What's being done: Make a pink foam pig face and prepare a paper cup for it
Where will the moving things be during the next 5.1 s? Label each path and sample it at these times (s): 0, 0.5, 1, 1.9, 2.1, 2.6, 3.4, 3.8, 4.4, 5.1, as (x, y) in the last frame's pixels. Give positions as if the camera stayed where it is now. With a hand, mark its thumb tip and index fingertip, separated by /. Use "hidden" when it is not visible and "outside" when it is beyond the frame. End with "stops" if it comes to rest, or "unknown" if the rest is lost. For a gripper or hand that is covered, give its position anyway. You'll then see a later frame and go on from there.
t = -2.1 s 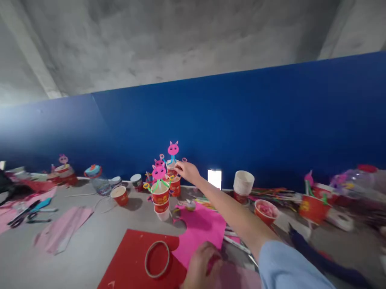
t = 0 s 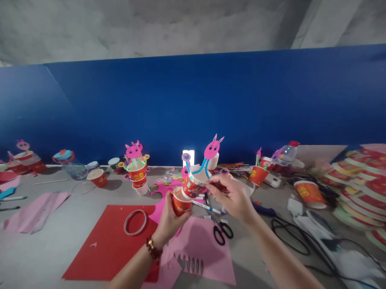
paper cup with pink face and blue pipe-cleaner arms: (195, 182) (193, 195) (190, 196) (187, 196) (186, 195) (183, 194) (179, 186) (169, 149) (152, 157) (151, 158)
red paper cup with pink face and red arms: (182, 202) (182, 213) (184, 216) (183, 214) (183, 214) (181, 215) (179, 204) (166, 162) (155, 167) (155, 168)
left hand: (190, 209)/(178, 192) (193, 220)/(180, 196) (192, 223)/(181, 197) (190, 221)/(180, 197) (189, 220)/(179, 198) (184, 214)/(175, 194) (176, 204)/(171, 190) (164, 201)/(164, 192) (169, 201)/(169, 194) (172, 201)/(173, 195)
right hand: (208, 186)/(206, 187) (197, 200)/(202, 192) (190, 207)/(198, 202) (196, 201)/(193, 192) (193, 197)/(189, 192) (197, 199)/(194, 186) (179, 213)/(184, 199) (164, 166)/(170, 159) (154, 172)/(159, 165) (153, 174)/(157, 165)

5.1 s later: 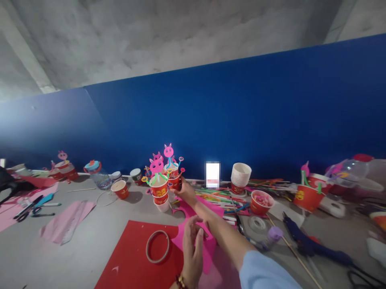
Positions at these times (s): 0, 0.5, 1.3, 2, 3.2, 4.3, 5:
bright pink foam sheet: (206, 238) (206, 238) (206, 238) (206, 238) (199, 216) outside outside
black-handled scissors: (274, 280) (274, 280) (274, 280) (274, 280) (270, 271) (279, 268) (279, 268)
left hand: (200, 228)/(200, 219) (202, 231)/(208, 231) outside (222, 238)/(232, 221) (185, 240)/(192, 234) (162, 255)/(170, 259) (184, 245)/(189, 240)
right hand: (174, 189)/(178, 178) (186, 191)/(186, 188) outside/(227, 279) outside/(345, 280) (277, 274)/(264, 263) (247, 283)/(237, 267) (259, 284)/(259, 272)

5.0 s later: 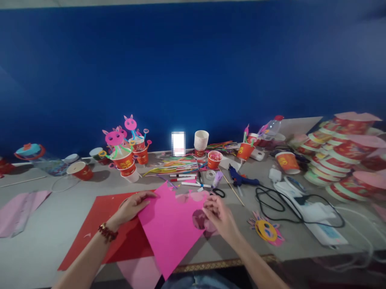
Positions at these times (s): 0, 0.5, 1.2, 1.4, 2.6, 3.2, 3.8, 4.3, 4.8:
small clear tape roll: (210, 174) (210, 174) (210, 174) (210, 174) hidden (186, 213) (185, 217) stops
left hand: (151, 200)/(157, 196) (158, 198)/(166, 189) (184, 247)/(186, 214) (182, 246)/(186, 212) (179, 240)/(184, 211) (178, 240)/(179, 206) (185, 224)/(187, 207) stops
right hand: (205, 208)/(206, 202) (209, 218)/(203, 214) (194, 226)/(188, 218) (204, 221)/(196, 215) unknown

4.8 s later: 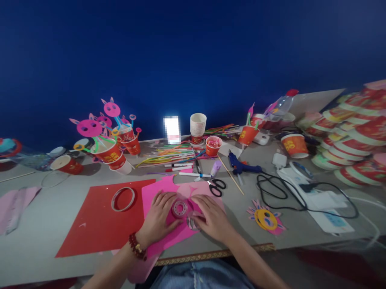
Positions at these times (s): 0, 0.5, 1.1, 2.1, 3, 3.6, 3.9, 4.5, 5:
small clear tape roll: (180, 209) (177, 208) (179, 208) (171, 201) (167, 203) (164, 198) (165, 198) (166, 202) (166, 204)
left hand: (182, 219)/(180, 197) (175, 216)/(179, 197) (180, 216)/(181, 198) (170, 207)/(172, 192) (165, 208)/(175, 199) (160, 197)/(174, 195) (161, 195)/(174, 193) (160, 200)/(175, 196) (161, 200)/(176, 196)
right hand: (196, 214)/(189, 200) (194, 215)/(189, 200) (195, 214)/(189, 200) (192, 216)/(188, 205) (190, 200)/(191, 212) (188, 202)/(186, 200) (185, 203)/(181, 197) (178, 208)/(178, 212) (181, 210)/(180, 213)

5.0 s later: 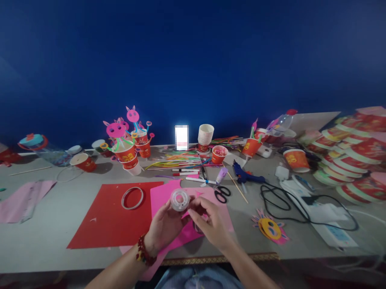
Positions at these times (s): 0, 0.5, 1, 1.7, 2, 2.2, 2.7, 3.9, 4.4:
small clear tape roll: (180, 200) (178, 199) (181, 203) (181, 205) (183, 206) (184, 207) (184, 205) stops
left hand: (172, 199)/(186, 196) (171, 198)/(185, 196) (174, 202)/(185, 200) (174, 204)/(183, 201) (175, 205)/(185, 202) (177, 207)/(187, 203) (176, 206)/(185, 201) stops
right hand: (191, 209)/(190, 211) (195, 206)/(195, 212) (193, 208)/(193, 214) (192, 212)/(188, 213) (199, 203)/(196, 206) (194, 207)/(189, 208) (193, 213)/(188, 212) (274, 232)/(270, 230) (276, 238)/(268, 232)

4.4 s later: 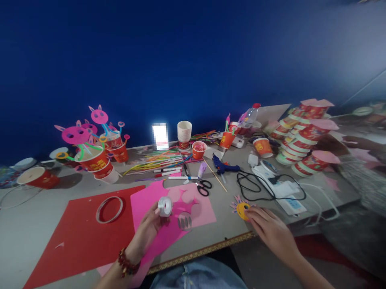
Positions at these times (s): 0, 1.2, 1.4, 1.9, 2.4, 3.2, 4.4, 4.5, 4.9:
small clear tape roll: (165, 206) (163, 205) (162, 205) (165, 201) (157, 198) (169, 211) stops
left hand: (160, 208)/(166, 202) (157, 207)/(165, 202) (156, 208)/(164, 204) (165, 210)/(164, 194) (157, 203)/(158, 196) (170, 219)/(171, 200) (168, 220)/(171, 202) stops
right hand: (251, 218)/(245, 215) (260, 221)/(250, 215) (254, 212)/(254, 213) (189, 220)/(182, 212) (181, 222)/(178, 200) (187, 220)/(181, 206) stops

